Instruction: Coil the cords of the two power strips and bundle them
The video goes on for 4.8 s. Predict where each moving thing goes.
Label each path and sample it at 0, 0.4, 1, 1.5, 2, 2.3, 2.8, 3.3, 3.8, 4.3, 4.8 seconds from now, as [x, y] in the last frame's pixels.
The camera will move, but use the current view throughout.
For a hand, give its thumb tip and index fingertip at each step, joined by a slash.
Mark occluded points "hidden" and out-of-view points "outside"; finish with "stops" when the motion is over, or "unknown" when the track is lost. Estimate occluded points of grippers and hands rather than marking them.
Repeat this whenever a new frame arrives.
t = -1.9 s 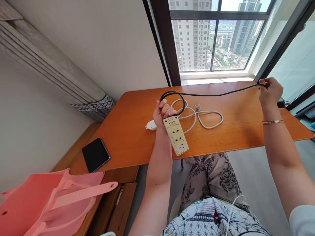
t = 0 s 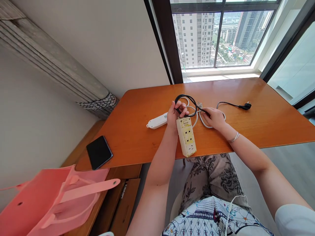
yellowed cream power strip with black cord: [187, 137] [188, 137] [190, 134] [192, 140] [191, 144] [189, 147] [189, 150] [191, 149] [189, 143] [188, 143] [191, 142]
left hand: [173, 98]/[176, 109] [174, 97]/[177, 110] [173, 96]/[177, 109] [186, 100]/[185, 112] [192, 102]/[188, 114] [198, 108]/[193, 116] [204, 112]/[202, 119] [206, 119]/[202, 120] [191, 107]/[187, 112] [190, 106]/[188, 111] [192, 104]/[193, 111]
right hand: [202, 113]/[200, 110] [202, 114]/[199, 111] [204, 112]/[200, 111] [199, 120]/[198, 112] [197, 122]/[199, 103] [198, 127]/[195, 106] [197, 123]/[197, 113] [198, 120]/[197, 112] [197, 124]/[196, 118] [196, 127]/[198, 124] [197, 125]/[203, 123]

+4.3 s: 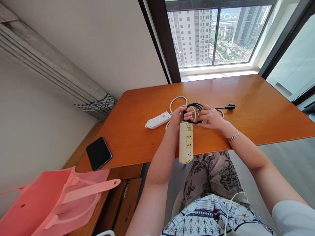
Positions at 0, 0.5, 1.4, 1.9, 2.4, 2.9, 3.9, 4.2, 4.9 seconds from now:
yellowed cream power strip with black cord: [187, 142] [190, 141] [191, 144] [191, 144] [191, 144] [192, 143] [192, 131] [192, 131] [197, 135]
left hand: [188, 105]/[185, 110] [189, 103]/[191, 110] [192, 108]/[193, 111] [194, 108]/[196, 113] [193, 107]/[194, 111] [190, 102]/[191, 111] [166, 97]/[170, 107] [165, 97]/[171, 106] [175, 98]/[180, 107]
right hand: [195, 126]/[196, 123] [195, 124]/[201, 121] [202, 101]/[200, 110] [200, 107]/[201, 112] [203, 106]/[205, 103] [201, 109]/[202, 108] [205, 112]/[202, 104] [206, 115]/[200, 117] [197, 122]/[195, 119]

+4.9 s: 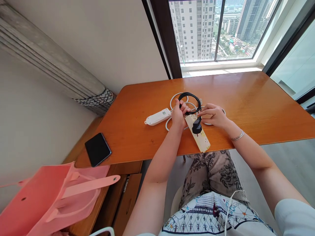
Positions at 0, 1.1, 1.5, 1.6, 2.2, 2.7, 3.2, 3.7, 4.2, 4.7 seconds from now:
yellowed cream power strip with black cord: [198, 133] [203, 138] [203, 133] [203, 130] [204, 126] [209, 120] [215, 104] [211, 104] [211, 102] [210, 105]
left hand: [176, 95]/[181, 104] [194, 107]/[195, 104] [179, 100]/[185, 101] [176, 99]/[182, 101] [176, 100]/[179, 102] [181, 101]/[181, 103] [186, 101]/[186, 106] [185, 102]/[184, 108] [196, 102]/[199, 107] [194, 109]/[197, 108]
right hand: [198, 120]/[197, 117] [196, 118]/[203, 115] [200, 114]/[195, 110] [200, 116]/[191, 109] [196, 126]/[190, 110] [200, 128]/[194, 107] [215, 107]/[204, 103] [211, 104]/[200, 103] [209, 99]/[207, 103] [207, 101]/[206, 104]

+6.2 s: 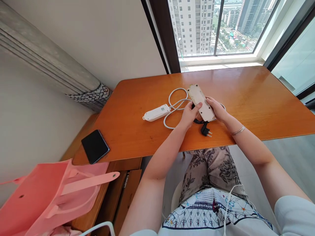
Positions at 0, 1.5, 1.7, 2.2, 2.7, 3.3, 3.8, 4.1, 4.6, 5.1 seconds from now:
yellowed cream power strip with black cord: [201, 103] [203, 91] [225, 80] [241, 80] stops
left hand: [204, 101]/[198, 104] [192, 98]/[191, 98] [193, 100]/[193, 99] [196, 104]/[196, 102] [199, 105]/[199, 103] [199, 106]/[199, 104] [199, 106]/[199, 104] [197, 106]/[197, 104] [198, 113]/[199, 108] [178, 94]/[178, 95]
right hand: [204, 98]/[200, 101] [212, 92]/[213, 95] [233, 84]/[232, 86] [247, 82]/[250, 84] [251, 80]/[251, 78] [243, 89]/[240, 88] [244, 88]/[245, 82] [211, 92]/[211, 86] [206, 101]/[204, 98] [214, 92]/[212, 93]

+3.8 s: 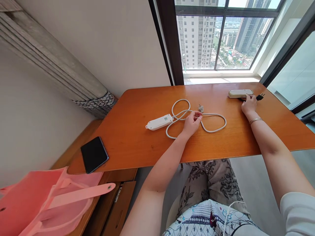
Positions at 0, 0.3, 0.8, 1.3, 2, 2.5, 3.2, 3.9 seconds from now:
white power strip with white cord: [160, 122] [160, 122] [160, 121] [157, 120] [137, 130] stops
left hand: [201, 117]/[201, 115] [199, 117]/[199, 114] [200, 123]/[201, 119] [182, 105]/[182, 105] [157, 103]/[156, 99] [197, 121]/[200, 120] [189, 105]/[190, 112] [164, 99]/[176, 105]
right hand: [243, 101]/[244, 96] [212, 104]/[212, 98] [208, 112]/[205, 109] [215, 104]/[214, 105] [231, 98]/[233, 97] [233, 94]/[232, 91] [212, 110]/[207, 112] [206, 109]/[208, 106]

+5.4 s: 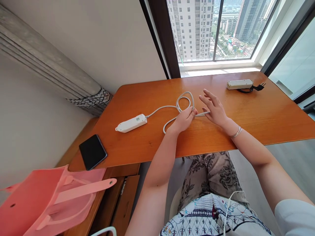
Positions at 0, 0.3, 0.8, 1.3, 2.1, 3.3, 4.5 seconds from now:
left hand: [198, 109]/[195, 116] [206, 122]/[201, 125] [192, 98]/[191, 109] [191, 98]/[190, 110] [192, 98]/[195, 105] [186, 95]/[188, 105] [185, 99]/[187, 108]
right hand: [202, 109]/[196, 98] [201, 117]/[198, 105] [207, 99]/[202, 98] [205, 99]/[200, 91] [208, 99]/[204, 106] [207, 99]/[204, 103] [206, 96]/[205, 106]

